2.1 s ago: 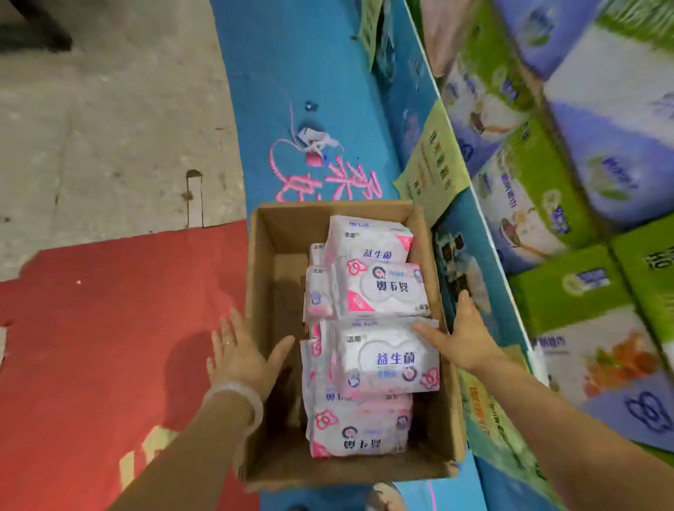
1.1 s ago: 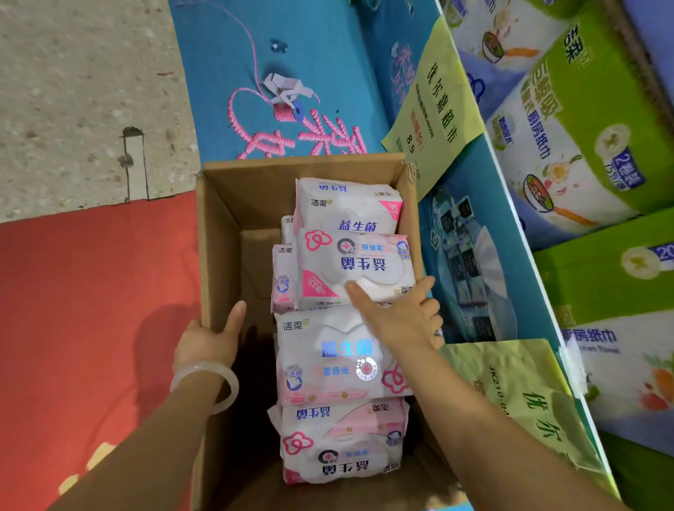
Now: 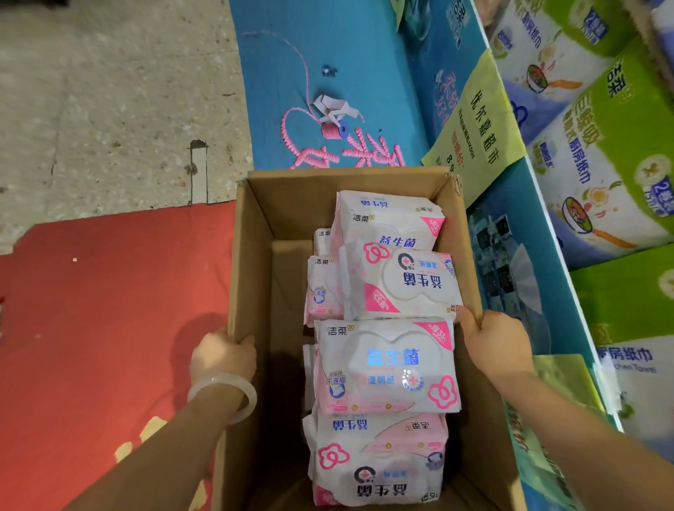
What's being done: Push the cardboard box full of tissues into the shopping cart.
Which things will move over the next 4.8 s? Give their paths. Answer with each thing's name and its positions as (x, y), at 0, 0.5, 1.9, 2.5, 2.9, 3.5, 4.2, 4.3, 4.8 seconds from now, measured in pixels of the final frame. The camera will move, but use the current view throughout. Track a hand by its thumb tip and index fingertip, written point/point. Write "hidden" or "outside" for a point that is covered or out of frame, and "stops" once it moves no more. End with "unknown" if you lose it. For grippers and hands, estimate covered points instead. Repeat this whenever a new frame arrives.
open cardboard box: (360, 353) (333, 332) hidden outside outside outside outside outside outside
left hand: (245, 335)/(239, 341) (76, 299)/(71, 316) unknown
right hand: (461, 306)/(477, 339) (515, 196)/(555, 252) unknown

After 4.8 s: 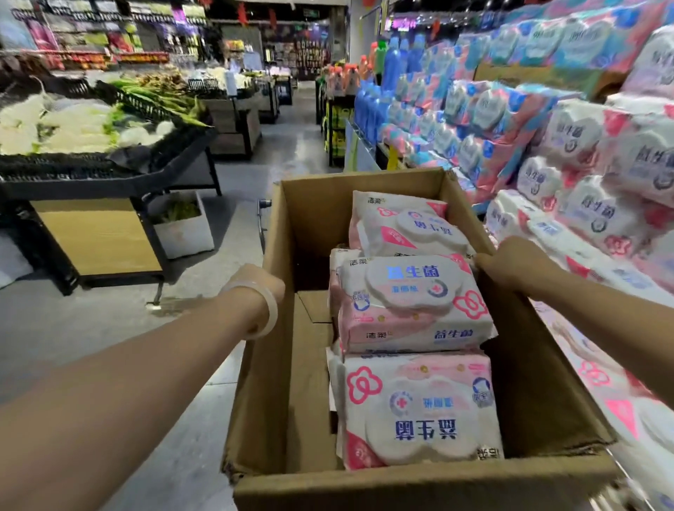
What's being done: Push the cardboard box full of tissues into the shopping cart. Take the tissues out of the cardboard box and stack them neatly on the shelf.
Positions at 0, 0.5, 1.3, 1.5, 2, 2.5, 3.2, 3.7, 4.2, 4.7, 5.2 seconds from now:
open cardboard box: (395, 337) (388, 337) (396, 350) (389, 349) (385, 368) (379, 378) (368, 379) (367, 387) (359, 391) stops
pink and white tissue pack: (413, 300) (413, 300) (413, 300) (413, 300) (413, 300) (413, 300) (413, 300) (413, 300) (362, 298) (370, 310) (365, 309)
left hand: (269, 289)/(268, 293) (296, 282)/(299, 284) (305, 311)/(311, 307) (302, 317)/(309, 313) (302, 350)/(308, 349) (300, 362)/(307, 359) (299, 358)/(303, 361) (326, 343)/(299, 334) (359, 320)/(354, 313) (366, 335)/(354, 330) (371, 345)/(359, 369)
right hand: (478, 255)/(500, 269) (450, 259)/(466, 264) (443, 280)/(455, 291) (439, 285)/(452, 294) (439, 317)/(452, 329) (432, 327)/(445, 336) (414, 326)/(420, 334) (398, 324)/(406, 329) (387, 331)/(394, 336) (386, 342)/(406, 350) (376, 340)/(387, 345)

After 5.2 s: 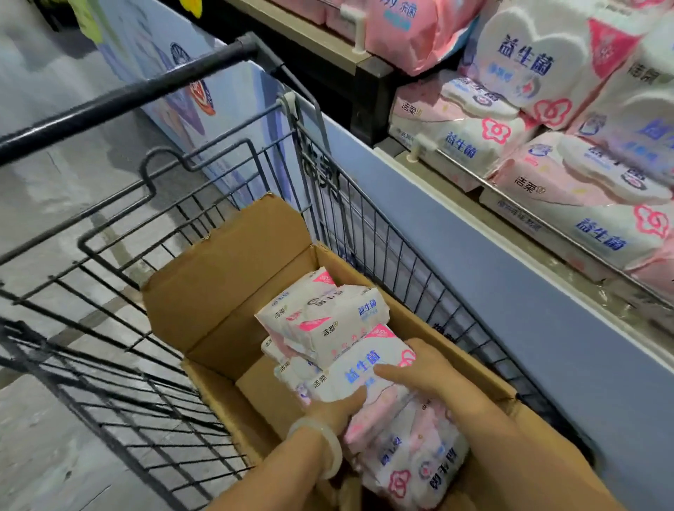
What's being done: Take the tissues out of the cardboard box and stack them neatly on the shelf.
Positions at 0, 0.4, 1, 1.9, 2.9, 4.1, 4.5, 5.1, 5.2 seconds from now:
pink and white tissue pack: (363, 379) (389, 361) (584, 349) hidden outside hidden hidden hidden hidden
pink and white tissue pack: (339, 319) (339, 319) (339, 319) (339, 319) (339, 319) (339, 319) (353, 325) (348, 334) (346, 337)
left hand: (375, 388)/(354, 402) (394, 384)/(365, 371) (492, 392)/(421, 283) outside outside (380, 279)/(372, 240) (345, 326)/(329, 317) (351, 331)/(331, 329) (353, 337)/(331, 333)
right hand: (375, 372)/(390, 364) (397, 366)/(434, 333) (538, 373)/(604, 294) unknown

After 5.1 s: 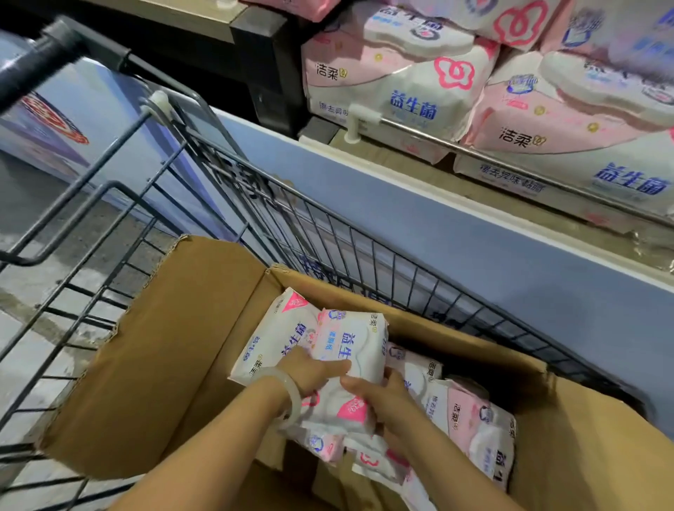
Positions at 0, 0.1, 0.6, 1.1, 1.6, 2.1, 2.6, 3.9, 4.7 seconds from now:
pink and white tissue pack: (344, 367) (343, 371) (411, 418) outside hidden hidden hidden hidden hidden
left hand: (347, 361)/(322, 367) (351, 368)/(324, 370) (391, 419)/(369, 348) outside unknown
right hand: (337, 382)/(365, 369) (342, 388)/(370, 367) (435, 445)/(419, 347) outside unknown

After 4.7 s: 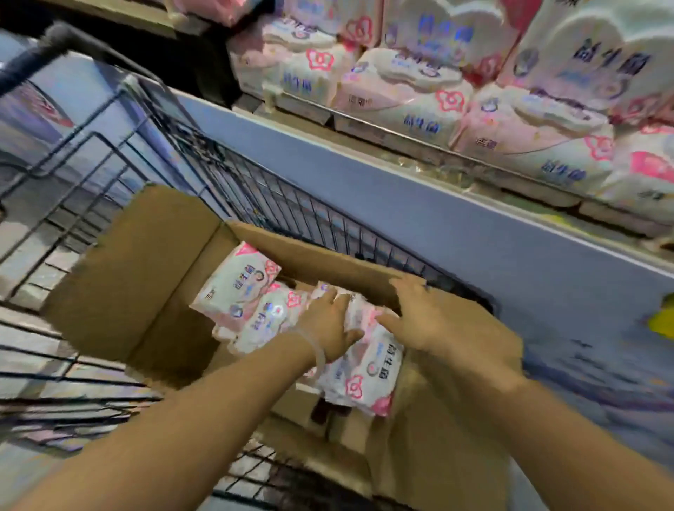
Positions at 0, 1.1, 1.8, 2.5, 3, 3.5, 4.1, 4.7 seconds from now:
pink and white tissue pack: (369, 363) (387, 368) (367, 330) (587, 228) outside outside outside outside
left hand: (361, 328)/(344, 290) (414, 350)/(375, 341) (348, 326)/(349, 325) (555, 271)/(497, 198) outside outside outside outside
right hand: (373, 313)/(389, 279) (413, 336)/(413, 322) (369, 344)/(379, 326) (619, 289)/(635, 206) outside outside outside outside

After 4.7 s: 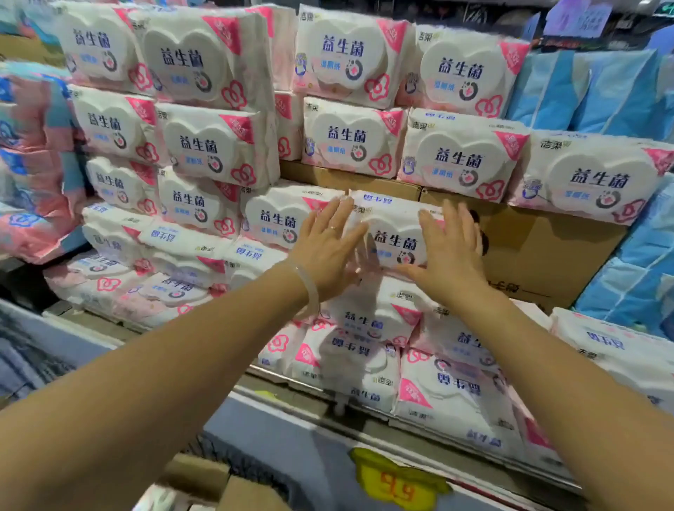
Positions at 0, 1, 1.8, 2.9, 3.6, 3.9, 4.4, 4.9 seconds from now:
pink and white tissue pack: hidden outside outside (147, 359) (336, 153) (328, 159) (319, 155) (197, 146)
left hand: (362, 264)/(369, 212) outside/(94, 506) outside/(141, 497) (95, 352)/(137, 334) (309, 145)/(288, 111) (302, 183)/(295, 130) (287, 198)/(261, 145) (118, 374)/(114, 318)
right hand: (391, 258)/(422, 205) outside outside (160, 381)/(214, 317) (343, 153)/(367, 111) (334, 155)/(364, 108) (320, 165)/(351, 102) (113, 365)/(137, 310)

